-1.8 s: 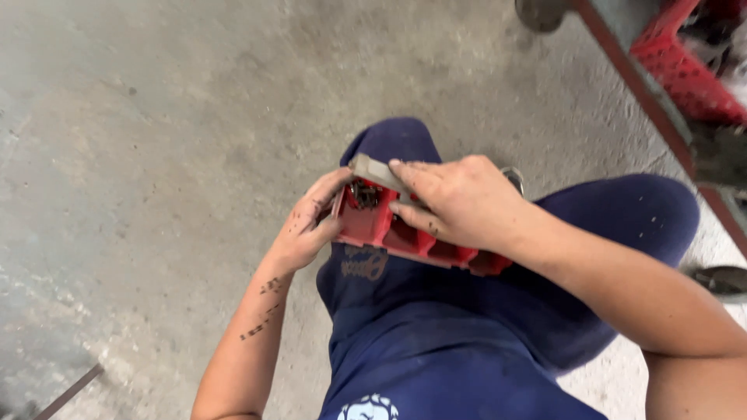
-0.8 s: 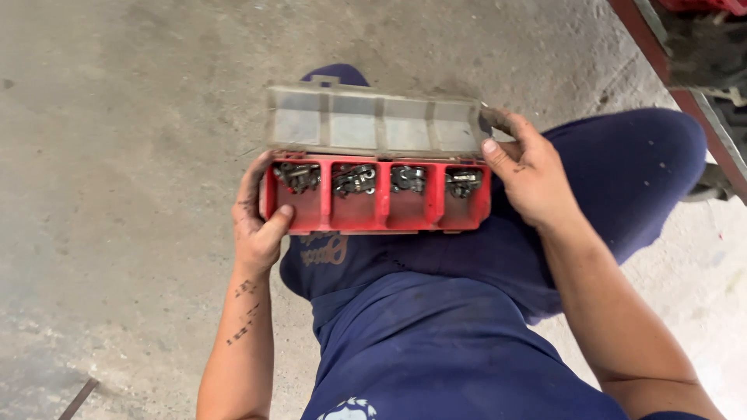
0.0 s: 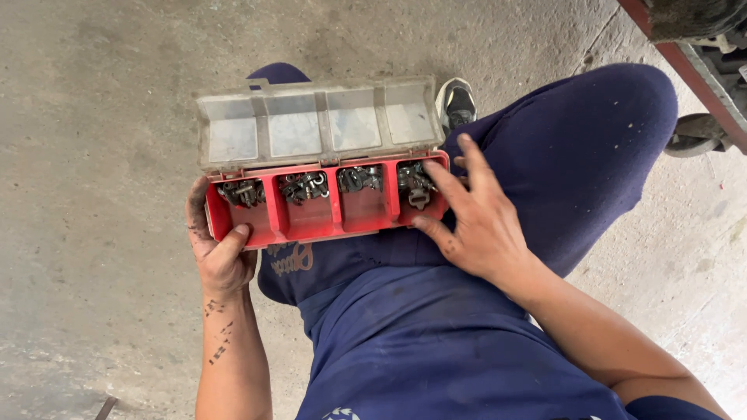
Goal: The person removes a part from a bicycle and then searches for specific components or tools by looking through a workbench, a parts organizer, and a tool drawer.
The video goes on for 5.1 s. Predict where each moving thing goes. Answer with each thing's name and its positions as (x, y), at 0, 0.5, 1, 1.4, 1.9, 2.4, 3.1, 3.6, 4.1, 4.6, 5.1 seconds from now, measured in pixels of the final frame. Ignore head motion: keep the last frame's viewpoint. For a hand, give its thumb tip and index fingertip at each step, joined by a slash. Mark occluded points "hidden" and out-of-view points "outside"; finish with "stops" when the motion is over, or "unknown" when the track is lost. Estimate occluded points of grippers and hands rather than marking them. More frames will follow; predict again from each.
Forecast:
red parts organizer with clear lid: (328, 190) (329, 191) (330, 191) (336, 195) (337, 198) (340, 199) (338, 196) (341, 189) (343, 194) stops
left hand: (247, 227)/(203, 183) (247, 226)/(203, 184) (246, 225)/(209, 181) (248, 228)/(215, 180) (249, 231)/(218, 187) (256, 234)/(216, 187) (260, 234)/(224, 186) (260, 237)/(206, 182) (268, 241)/(225, 184) (265, 235)/(223, 176) (268, 239)/(230, 184)
right hand: (412, 222)/(426, 172) (404, 233)/(420, 185) (353, 241)/(358, 170) (356, 251)/(365, 188) (365, 222)/(359, 188) (321, 275)/(319, 199) (334, 269)/(322, 202) (278, 285)/(259, 195) (299, 299)/(276, 227) (375, 262)/(346, 246) (400, 169)/(413, 137)

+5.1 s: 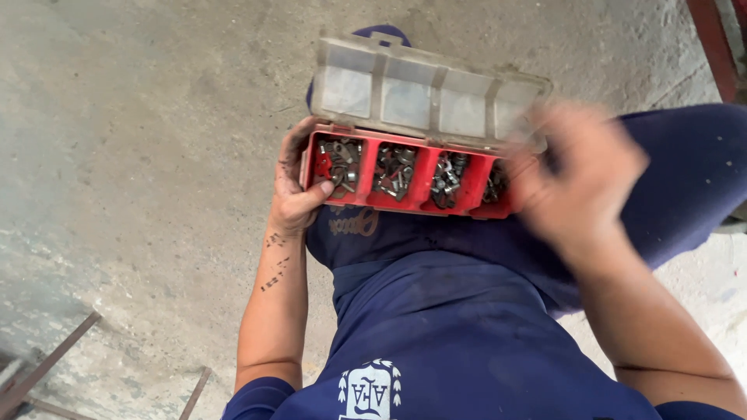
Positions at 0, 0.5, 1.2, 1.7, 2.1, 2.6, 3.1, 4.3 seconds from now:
red parts organizer with clear lid: (418, 167) (413, 159) (390, 152) (409, 155) (413, 158) (411, 160) (400, 159) (370, 138)
left hand: (333, 186)/(312, 122) (289, 172)/(291, 99) (355, 154)/(313, 73) (334, 150)/(306, 55) (334, 146)/(297, 53) (329, 150)/(309, 61) (325, 155)/(334, 98) (321, 142)/(299, 79)
right hand: (502, 145)/(521, 119) (639, 94)/(564, 128) (444, 239)/(460, 130) (548, 123)/(520, 82) (526, 89)/(502, 63) (523, 91)/(500, 67) (513, 94)/(500, 70) (466, 186)/(473, 93)

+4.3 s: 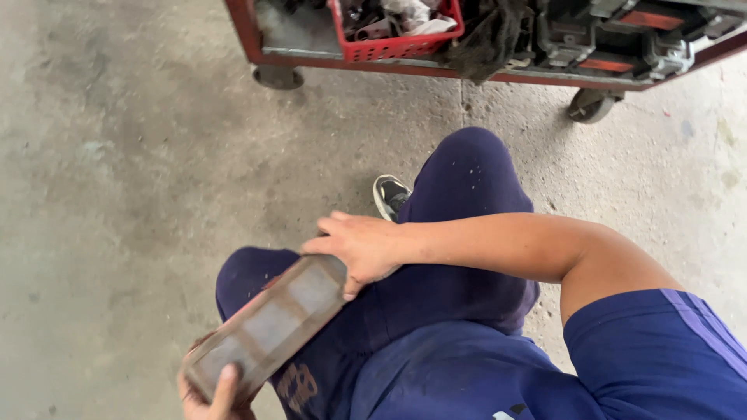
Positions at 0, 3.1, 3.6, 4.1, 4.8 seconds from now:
red parts organizer with clear lid: (268, 329) hidden outside stops
left hand: (229, 370)/(195, 341) (325, 262)/(321, 255) (328, 256)/(327, 245) (330, 250)/(329, 238) (326, 238)/(325, 230)
right hand: (349, 300)/(300, 248) outside unknown

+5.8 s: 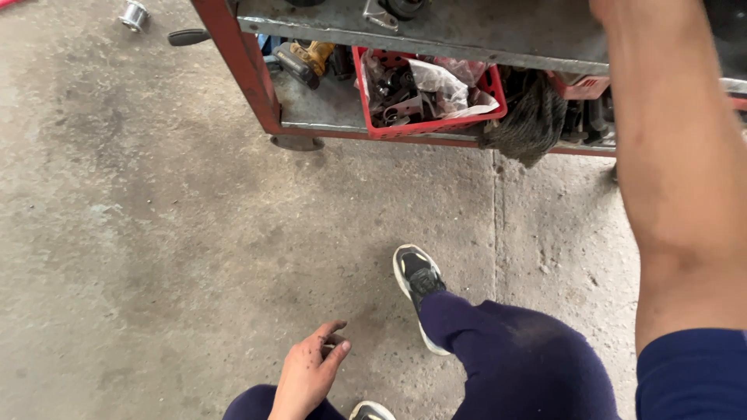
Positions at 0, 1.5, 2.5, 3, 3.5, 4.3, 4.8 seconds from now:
left hand: (347, 344)/(346, 325) (321, 353)/(327, 338) (427, 337)/(414, 336) unknown
right hand: outside (496, 290)/(480, 299) (484, 299)/(491, 294) outside outside outside outside

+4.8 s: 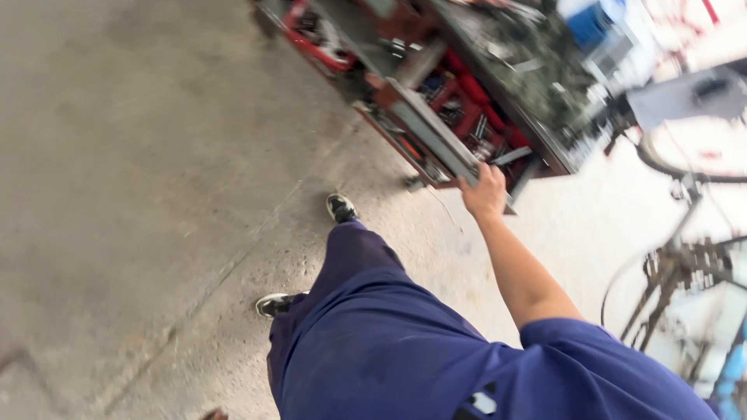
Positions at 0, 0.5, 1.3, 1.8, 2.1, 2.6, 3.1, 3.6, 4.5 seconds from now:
metal tool drawer with red bins: (453, 123) (467, 128) (470, 134) stops
small dark metal tool: hidden hidden hidden hidden (471, 123) (451, 157) (428, 197) (410, 196) (460, 136)
right hand: (461, 180)/(477, 165) (460, 169)/(475, 168) (460, 149)/(457, 146) (453, 136)/(445, 127) (471, 126)/(474, 115) (417, 180)/(413, 178) (430, 199)/(416, 195) (419, 202)/(407, 195) (457, 142)/(453, 140)

